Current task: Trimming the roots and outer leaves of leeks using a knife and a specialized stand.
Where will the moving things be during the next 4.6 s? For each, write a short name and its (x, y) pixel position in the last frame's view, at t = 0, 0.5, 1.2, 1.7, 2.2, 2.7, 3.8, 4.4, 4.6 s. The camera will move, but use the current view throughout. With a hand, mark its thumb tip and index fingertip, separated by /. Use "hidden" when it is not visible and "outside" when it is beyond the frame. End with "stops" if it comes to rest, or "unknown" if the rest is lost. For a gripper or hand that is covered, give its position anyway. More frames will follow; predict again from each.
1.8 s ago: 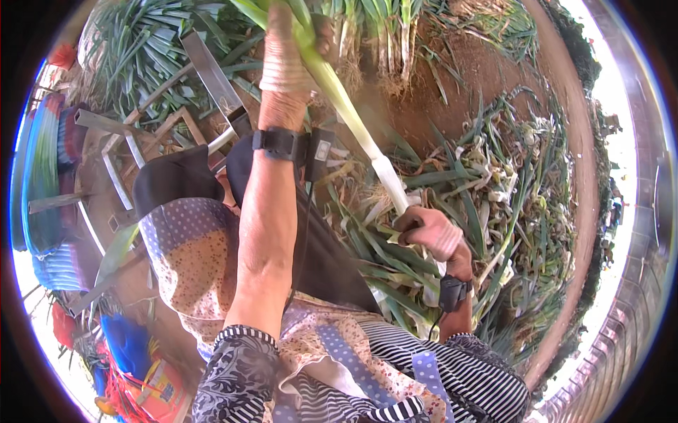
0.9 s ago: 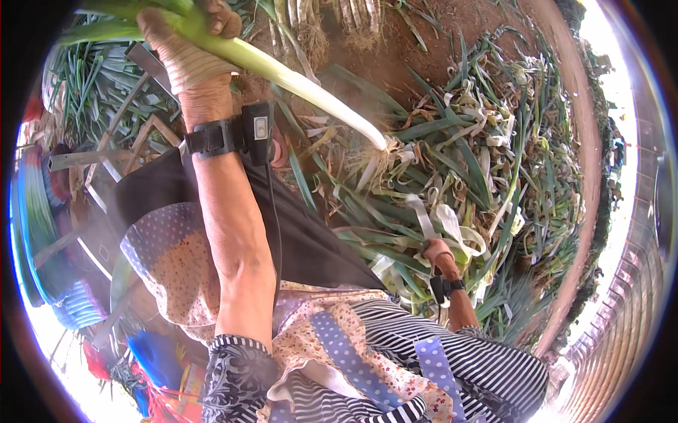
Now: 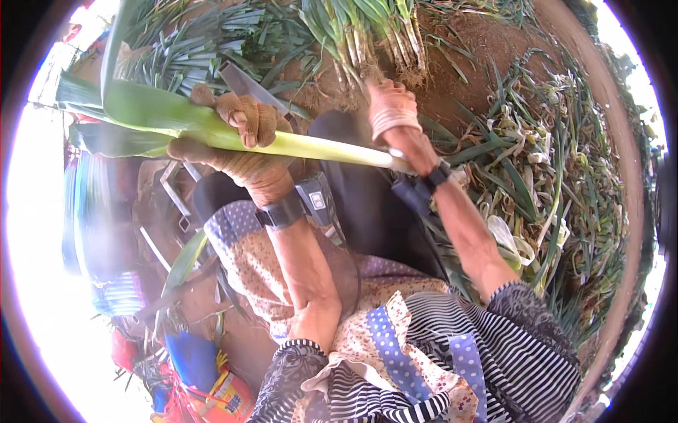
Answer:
long leek with a bent leaf: (270, 142) (259, 197) (255, 218) (265, 221) (269, 216) (268, 214) (266, 209) (286, 204) (272, 194)
thin white strip of leek skin: hidden (349, 152) (449, 147) (489, 178) (483, 182) (475, 186) hidden hidden hidden
left hand: (169, 158)/(202, 103) (155, 224)/(167, 173) (154, 253)/(152, 221) (150, 257)/(152, 221) (161, 256)/(162, 222) (160, 233)/(183, 227) (180, 211)/(206, 214) (182, 216)/(234, 193) (155, 219)/(197, 185)
right hand: (366, 108)/(373, 89) (410, 178)/(406, 160) (439, 162)/(448, 163) (492, 170)/(499, 172) (427, 183)/(446, 159) (400, 153)/(403, 133) (318, 167)/(311, 140) (342, 148)/(337, 131) (381, 155)/(373, 139)

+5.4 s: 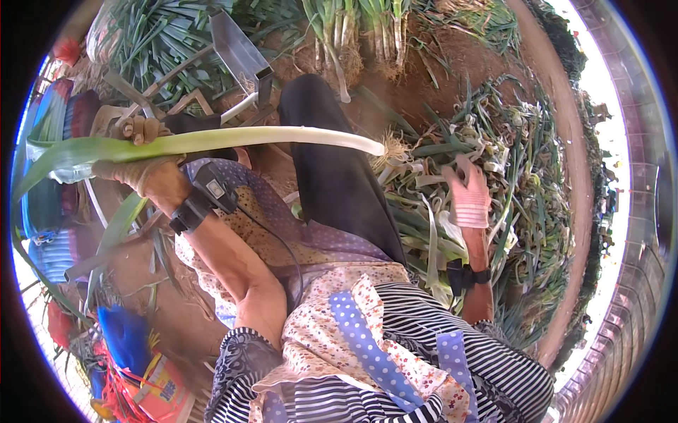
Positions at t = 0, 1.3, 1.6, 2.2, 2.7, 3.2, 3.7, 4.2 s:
long leek with a bent leaf: (228, 137) (219, 157) (214, 157) (223, 157) (225, 158) (224, 167) stops
left hand: (89, 172)/(119, 135) (97, 162)/(115, 163) (104, 146)/(124, 163) (89, 168)/(109, 169) (76, 197)/(102, 164) (74, 208)/(92, 193) stops
right hand: (446, 177)/(457, 163) (362, 159)/(368, 126) (331, 175)/(328, 142) (434, 172)/(444, 160) (396, 175)/(406, 140) (367, 184)/(357, 153) (366, 191)/(371, 164) (361, 193)/(359, 162)

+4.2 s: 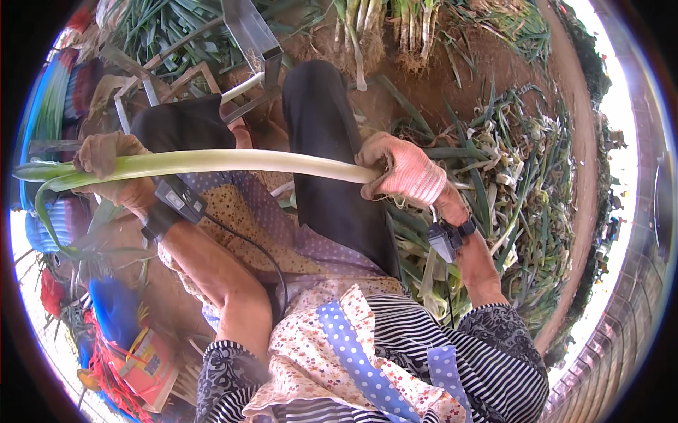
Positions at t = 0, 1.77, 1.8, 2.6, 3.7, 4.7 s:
long leek with a bent leaf: (217, 160) (220, 139) (222, 140) (227, 141) (73, 127) (159, 136)
left hand: (65, 189)/(84, 173) (94, 130)/(110, 119) (95, 130)/(110, 119) (124, 125)/(110, 115) (30, 178)/(31, 165) (133, 159)/(143, 159)
right hand: (368, 195)/(371, 162) (369, 178)/(375, 142) (374, 178)/(382, 143) (391, 175)/(397, 173) (221, 43)/(218, 31) (220, 99)/(225, 87)

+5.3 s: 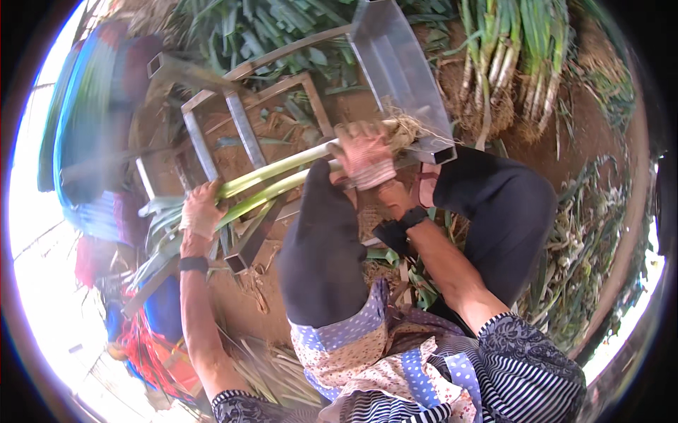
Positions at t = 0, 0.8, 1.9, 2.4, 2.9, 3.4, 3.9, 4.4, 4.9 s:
long leek with a bent leaf: (270, 171) (240, 195) (230, 202) (274, 181) (279, 183) (293, 174) stops
thick leek with straight leaves: hidden hidden hidden hidden hidden hidden hidden (579, 71) (565, 58)
left hand: (223, 201)/(221, 181) (233, 209)/(228, 189) (151, 224)/(144, 221) (254, 182)/(248, 184) (249, 173)/(245, 176) (181, 175)/(174, 165) (599, 130)/(597, 124) (556, 109)/(556, 114) (539, 94)/(540, 100)
right hand: (335, 148)/(341, 131) (368, 147)/(362, 136) (364, 139)/(368, 135) (360, 134)/(365, 130) (557, 108)/(562, 86) (565, 255)/(569, 248) (469, 149)/(469, 144) (449, 103)/(459, 99) (446, 91)/(447, 97)

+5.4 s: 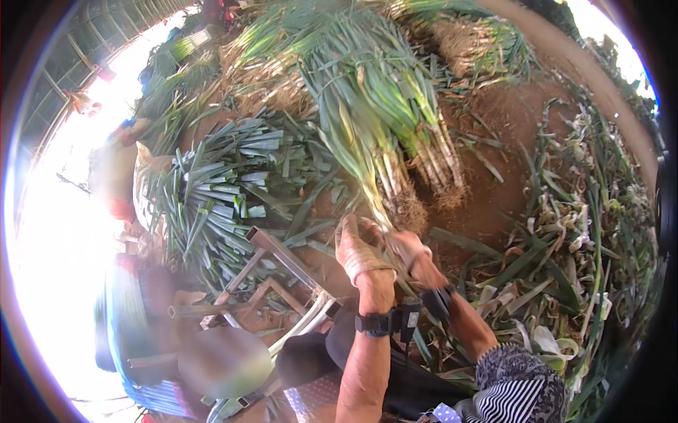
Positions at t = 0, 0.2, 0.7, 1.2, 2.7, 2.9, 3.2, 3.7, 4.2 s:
thick leek with straight leaves: (367, 180) (434, 263) (489, 280) (472, 294) (434, 321) (430, 251) (403, 246) (412, 296) (397, 249)
peeled outer leek leaves: hidden hidden hidden (543, 277) (511, 330) (555, 349) hidden hidden hidden
left hand: (363, 212)/(369, 215) (377, 210)/(383, 220) (453, 214)/(450, 220) (470, 219)/(468, 212) (388, 204)/(411, 211) (353, 203)/(381, 201) (313, 206)/(350, 209) (313, 207)/(352, 212) (280, 217)/(314, 217)
right hand: (399, 243)/(400, 241) (450, 276)/(452, 268) (532, 293)/(537, 277) (521, 281)/(515, 276) (508, 350)/(507, 348) (542, 379)/(544, 373) (536, 342)/(547, 326) (484, 312)/(486, 307) (554, 368)/(562, 358)

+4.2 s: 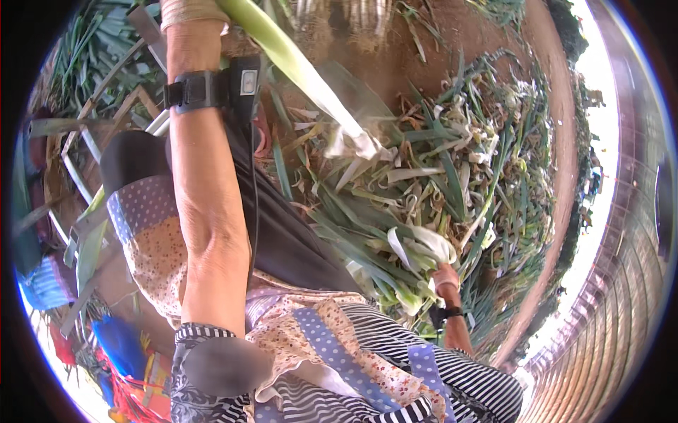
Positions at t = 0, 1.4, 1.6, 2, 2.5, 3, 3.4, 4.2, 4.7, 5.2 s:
thick leek with straight leaves: (278, 48) (292, 44) (297, 51) (296, 47) (283, 29) (309, 3) outside (298, 53) (320, 15) outside
pale outer leek sheath: hidden (373, 184) (369, 163) (386, 178) (429, 230) hidden hidden hidden hidden hidden
right hand: (425, 266)/(433, 259) (414, 226)/(429, 213) (396, 188)/(411, 169) (418, 162)/(408, 167) (432, 242)/(447, 231) (364, 96)/(399, 67) (362, 85)/(366, 73) (389, 227)/(394, 224) (392, 135)/(419, 114) (325, 47)/(326, 20)

